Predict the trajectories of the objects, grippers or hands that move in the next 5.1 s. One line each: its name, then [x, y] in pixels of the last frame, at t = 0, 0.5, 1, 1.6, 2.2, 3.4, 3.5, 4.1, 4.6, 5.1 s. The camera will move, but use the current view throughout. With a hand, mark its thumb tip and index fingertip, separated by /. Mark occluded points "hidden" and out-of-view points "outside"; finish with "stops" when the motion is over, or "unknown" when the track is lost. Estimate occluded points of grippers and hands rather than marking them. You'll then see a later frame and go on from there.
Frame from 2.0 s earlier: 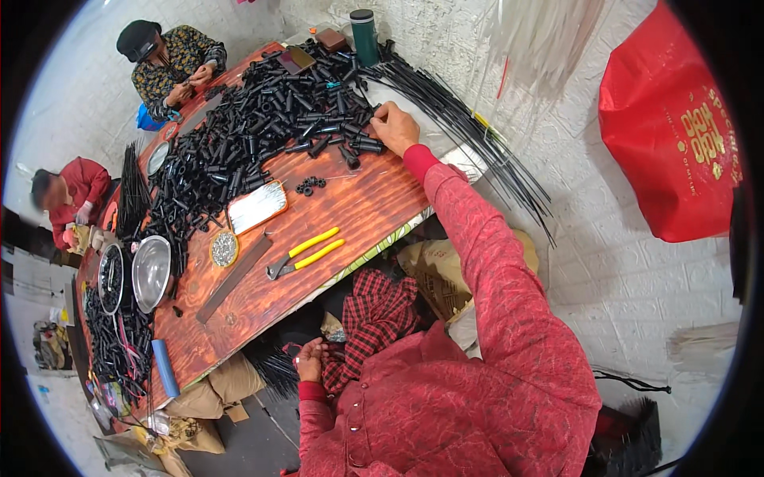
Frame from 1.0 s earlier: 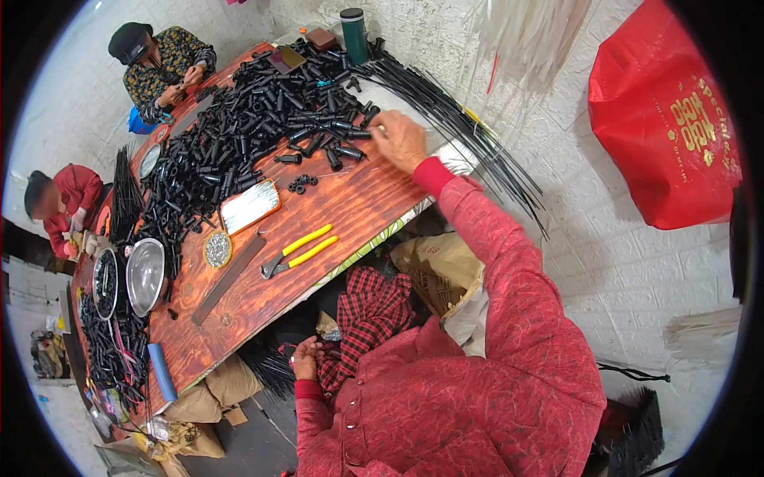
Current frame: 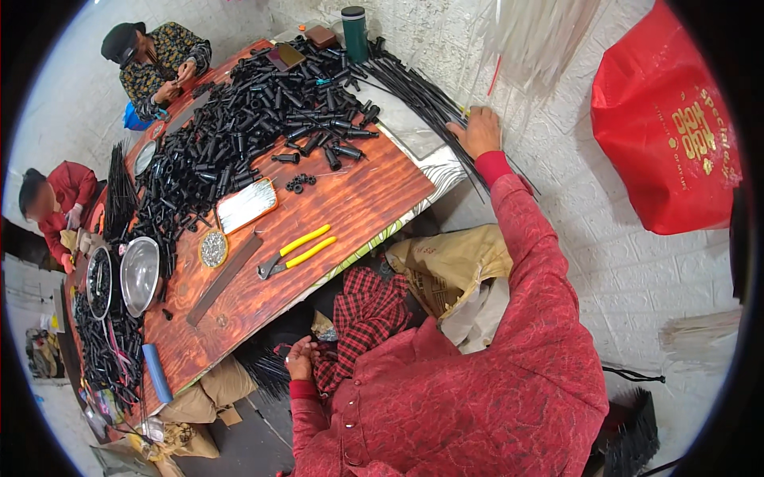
bundle of thin black umbrella ribs: [460, 116] [456, 118] [454, 119] [464, 103] [452, 32] [311, 42] [306, 57] [286, 99] [262, 341] [271, 383]
left hand: [307, 342]/[308, 338] [307, 342]/[308, 337] [307, 341]/[308, 336] [307, 341]/[308, 336] [307, 339]/[308, 333] [303, 342]/[304, 336] [303, 341]/[304, 334] [300, 349]/[301, 341] [319, 397]/[326, 382] [308, 406]/[305, 390]
right hand: [451, 123]/[472, 112] [456, 127]/[472, 126] [448, 131]/[460, 128] [466, 109]/[476, 118] [467, 51]/[475, 59] [329, 94]/[327, 104] [326, 102]/[327, 114] [321, 119]/[320, 139] [307, 323]/[324, 328] [306, 352]/[316, 356]

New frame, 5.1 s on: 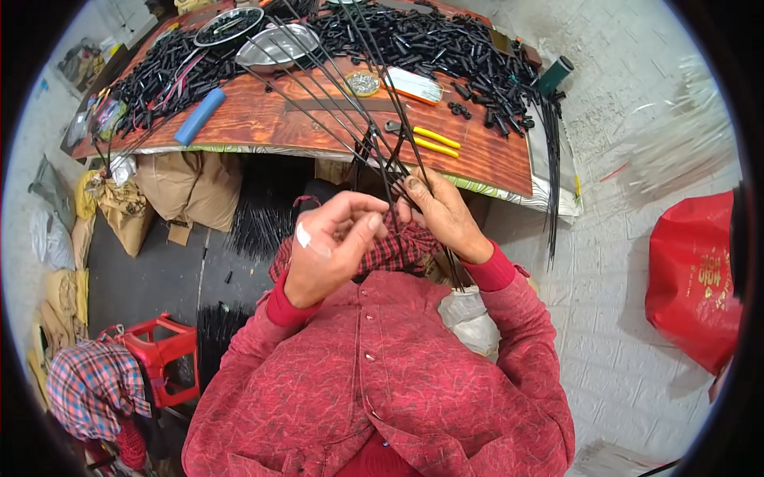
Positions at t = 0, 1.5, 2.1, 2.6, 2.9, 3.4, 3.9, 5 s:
bundle of thin black umbrella ribs: [384, 157] [374, 168] [376, 170] [366, 166] [361, 165] [354, 162] [356, 168] [348, 173]
left hand: [370, 212]/[377, 202] [317, 168]/[328, 165] [309, 175]/[324, 172] [346, 161]/[354, 159] [349, 161]/[349, 163] [352, 163]/[349, 166] [354, 169]/[355, 170] [357, 174]/[359, 176]
right hand: [409, 177]/[403, 192] [444, 164]/[437, 176] [471, 179]/[450, 201] [409, 186]/[400, 192] [401, 186]/[397, 186] [387, 188]/[388, 185] [391, 192]/[392, 190] [440, 193]/[437, 199]

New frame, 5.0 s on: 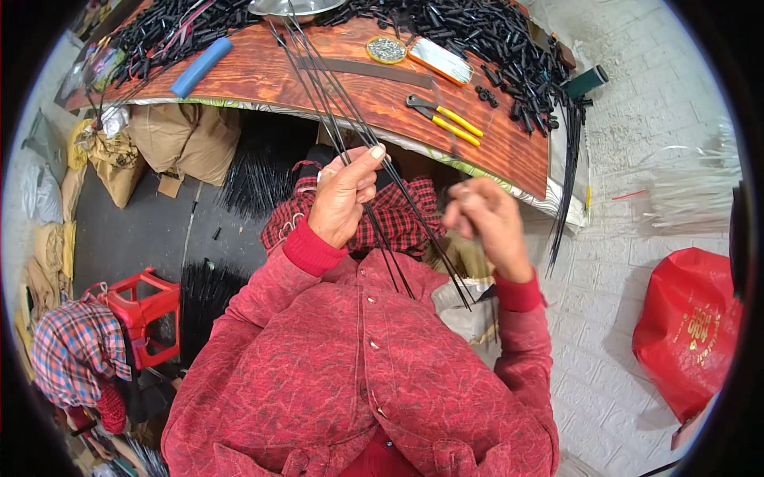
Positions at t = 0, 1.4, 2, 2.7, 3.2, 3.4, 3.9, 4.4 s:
bundle of thin black umbrella ribs: [364, 149] [377, 160] [378, 155] [375, 158] [369, 162] [367, 160] [380, 162] [395, 154]
left hand: [375, 151]/[376, 153] [383, 141]/[397, 159] [374, 138]/[392, 144] [381, 151]/[391, 152] [376, 154]/[385, 152] [377, 153]/[387, 149] [387, 154]/[396, 153] [359, 161]/[356, 137]
right hand: [464, 189]/[458, 193] [387, 164]/[380, 166] [394, 156]/[375, 168] [395, 160]/[383, 164] [521, 132]/[489, 133] [544, 149]/[508, 148] [399, 165]/[383, 175] [400, 153]/[382, 168]

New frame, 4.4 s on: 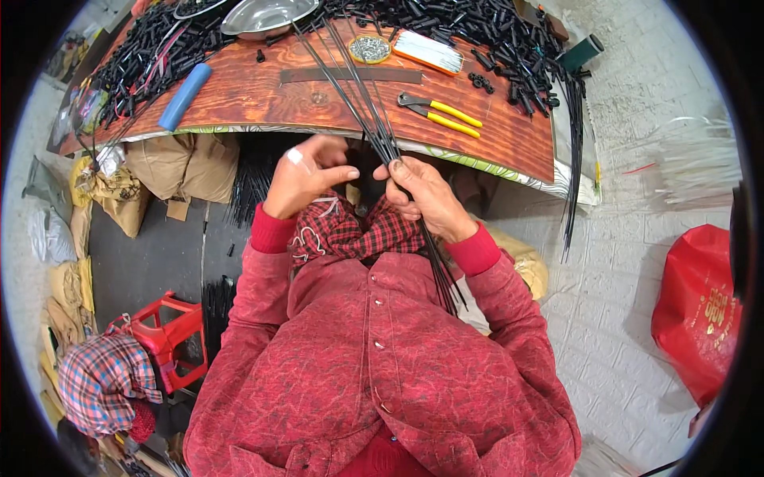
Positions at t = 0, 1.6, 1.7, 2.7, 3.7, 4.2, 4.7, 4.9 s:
bundle of thin black umbrella ribs: [392, 161] [389, 160] [389, 160] [385, 115] [303, 113] [325, 135] [328, 123] [328, 124]
left hand: [356, 171]/[350, 147] [392, 168]/[402, 131] [392, 168]/[401, 130] [333, 134]/[352, 117] [316, 48]/[323, 51] [330, 89]/[349, 71] [319, 151]/[351, 117] [340, 153]/[357, 105]
right hand: [396, 159]/[379, 177] [385, 167]/[369, 172] [384, 167]/[369, 171] [391, 109]/[363, 138] [338, 150]/[332, 151] [337, 174]/[334, 174] [340, 175]/[336, 172] [339, 185]/[332, 168]

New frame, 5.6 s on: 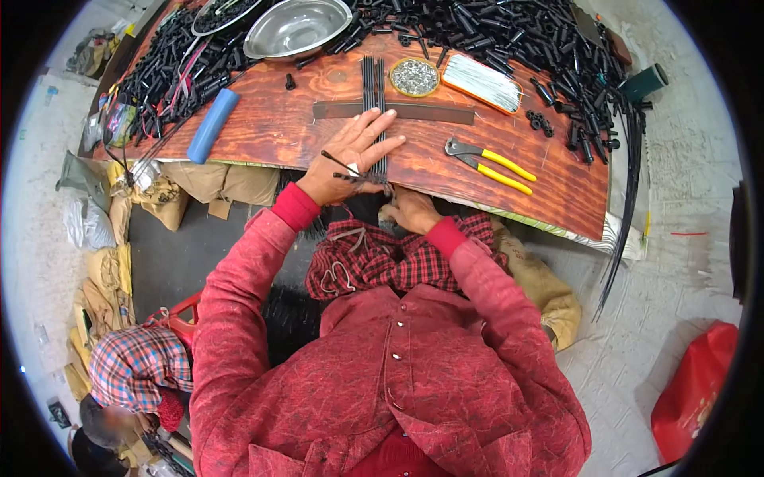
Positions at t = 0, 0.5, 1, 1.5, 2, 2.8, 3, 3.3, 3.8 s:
bundle of thin black umbrella ribs: [375, 155] [374, 146] [365, 147] [357, 148] [365, 149] [358, 148] [359, 150] [361, 148] [350, 141]
thin metal wire: hidden hidden hidden hidden hidden hidden hidden [472, 75] [394, 135]
left hand: [378, 186]/[403, 137] [384, 182]/[396, 137] [358, 208]/[361, 117] [354, 169]/[367, 143] [358, 162]/[364, 145] [356, 163]/[363, 143] [361, 166]/[366, 148] [359, 163]/[365, 146] [356, 155]/[363, 138]
right hand: [384, 210]/[390, 186] [370, 195]/[375, 165] [360, 175]/[361, 158] [355, 179]/[358, 152] [466, 81]/[466, 77] [478, 65]/[482, 67] [470, 78]/[475, 78] [477, 74]/[481, 75] [435, 136]/[423, 131]

